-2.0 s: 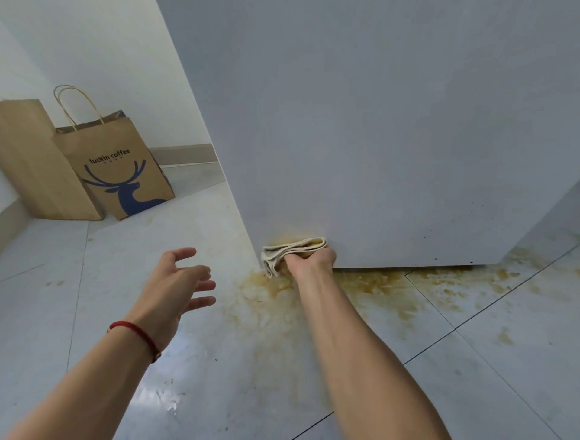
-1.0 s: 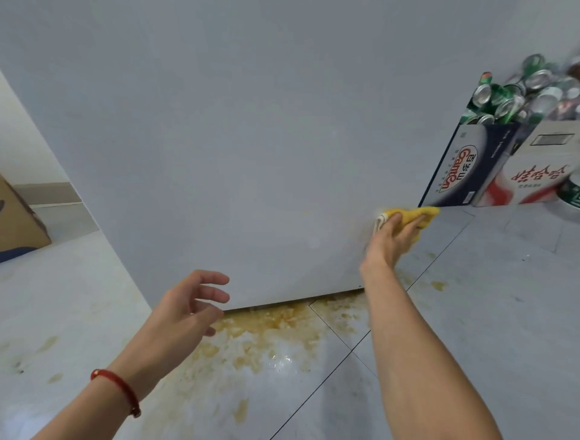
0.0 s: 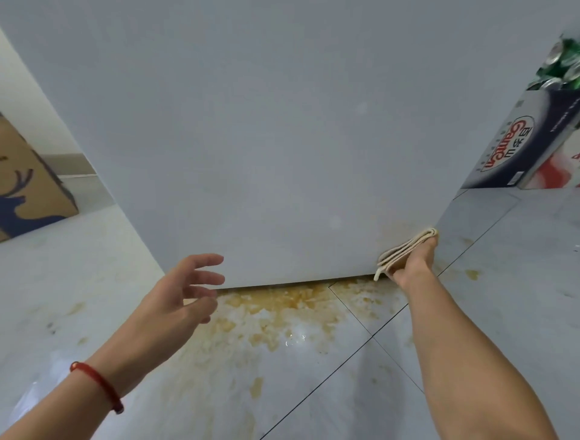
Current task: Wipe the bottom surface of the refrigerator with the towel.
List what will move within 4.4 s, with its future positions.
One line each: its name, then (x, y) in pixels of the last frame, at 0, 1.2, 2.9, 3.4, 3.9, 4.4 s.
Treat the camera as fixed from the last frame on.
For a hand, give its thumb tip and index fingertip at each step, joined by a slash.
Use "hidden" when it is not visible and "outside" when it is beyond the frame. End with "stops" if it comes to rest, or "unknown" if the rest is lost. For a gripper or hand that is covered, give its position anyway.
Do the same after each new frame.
yellow towel with white trim: (406, 251) (349, 157) hidden hidden (197, 272) (149, 304)
left hand: (208, 296)/(225, 261) (146, 264)/(162, 230) (54, 263)/(44, 235) (68, 292)/(57, 264) (18, 307)/(4, 286) (86, 295)/(76, 272)
right hand: (434, 230)/(399, 235) (320, 169)/(361, 137) unknown

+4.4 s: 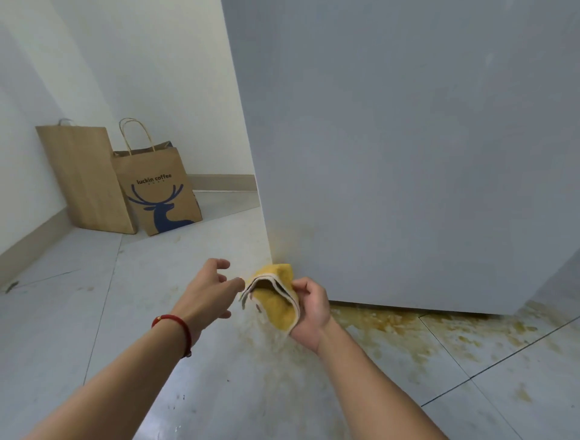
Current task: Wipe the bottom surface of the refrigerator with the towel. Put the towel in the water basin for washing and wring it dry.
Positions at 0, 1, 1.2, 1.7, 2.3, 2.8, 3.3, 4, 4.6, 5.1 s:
yellow towel with white trim: (273, 296) outside outside hidden hidden hidden hidden hidden hidden hidden
left hand: (241, 279)/(231, 262) outside outside unknown
right hand: (288, 282)/(264, 278) (72, 306)/(86, 281) outside unknown

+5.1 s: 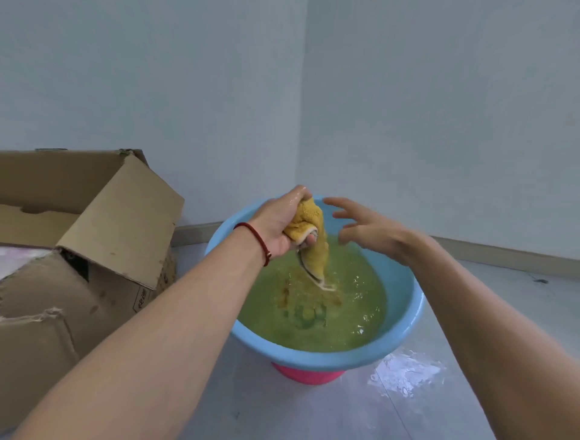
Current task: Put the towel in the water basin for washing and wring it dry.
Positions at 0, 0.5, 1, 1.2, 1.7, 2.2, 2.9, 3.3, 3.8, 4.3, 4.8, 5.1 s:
yellow towel with white trim: (309, 236) (308, 245) (333, 238) (328, 261) (305, 273) (322, 268) (311, 261) (368, 160) outside hidden hidden hidden
left hand: (316, 198)/(312, 208) (289, 245)/(279, 245) (320, 252)/(325, 243) (309, 249)/(322, 243) (298, 295)/(294, 287) (311, 238)/(319, 234) (311, 286)/(312, 282) (339, 237)/(330, 211) unknown
right hand: (337, 234)/(323, 201) (322, 235)/(310, 213) (354, 198)/(328, 217) (323, 217)/(287, 259) (309, 279)/(306, 261) (314, 235)/(272, 260) (321, 261)/(311, 243) (344, 214)/(338, 193) unknown

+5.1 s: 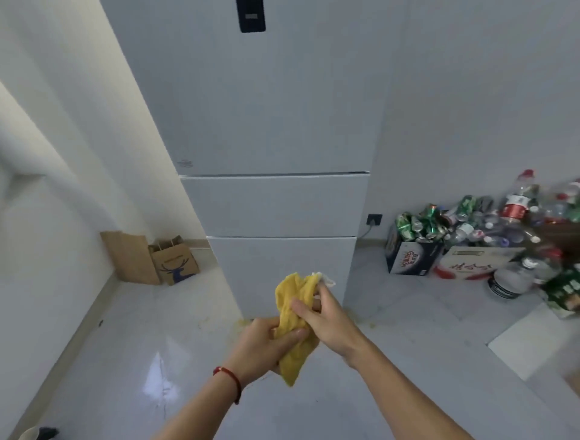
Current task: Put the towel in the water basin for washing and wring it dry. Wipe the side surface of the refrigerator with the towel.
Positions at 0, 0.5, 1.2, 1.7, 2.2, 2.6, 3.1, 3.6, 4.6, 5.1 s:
yellow towel with white trim: (295, 322) (373, 285) (414, 217) (456, 138) (436, 31) outside outside outside outside outside
left hand: (306, 330)/(302, 339) (375, 258)/(356, 249) (417, 199)/(406, 200) (466, 107)/(458, 101) outside outside outside outside outside outside
right hand: (289, 296)/(295, 293) (387, 254)/(390, 252) (445, 202)/(459, 200) (478, 116)/(436, 124) (440, 27)/(408, 24) outside outside outside outside outside

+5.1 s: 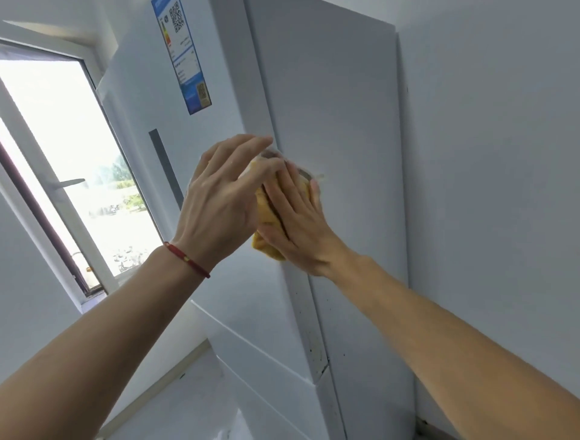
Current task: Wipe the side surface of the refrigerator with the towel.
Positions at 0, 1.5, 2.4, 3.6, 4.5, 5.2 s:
yellow towel with white trim: (276, 207) (309, 337) (306, 322) (316, 311) (335, 400) (321, 355)
left hand: (269, 171)/(271, 168) (246, 276)/(272, 262) (245, 289)/(274, 259) (252, 310)/(277, 262) (300, 379)/(301, 352) (305, 409)/(291, 370)
right hand: (262, 219)/(272, 165) (299, 342)/(326, 314) (290, 327)/(322, 297) (315, 303)/(313, 284) (322, 409)/(350, 372) (297, 362)/(317, 333)

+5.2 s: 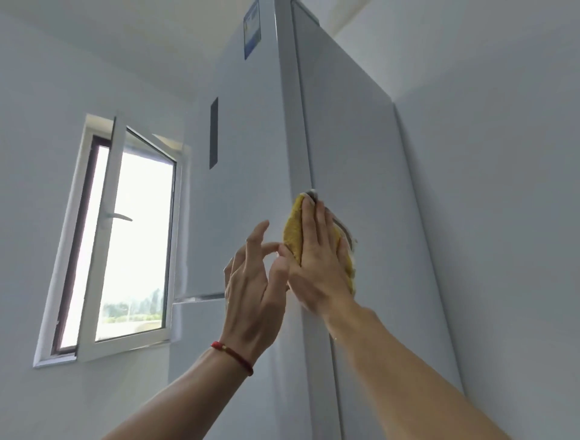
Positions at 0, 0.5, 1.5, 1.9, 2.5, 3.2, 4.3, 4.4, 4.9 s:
yellow towel with white trim: (313, 240) (315, 251) (329, 400) (332, 411) outside outside outside outside outside
left hand: (279, 257)/(272, 221) (279, 238)/(279, 219) (289, 323)/(299, 281) (294, 339)/(298, 282) (283, 338)/(297, 281) (258, 428)/(273, 362) outside outside outside
right hand: (282, 241)/(310, 197) (291, 250)/(311, 210) (305, 431)/(323, 361) (307, 425)/(329, 365) outside outside/(318, 428) outside outside outside

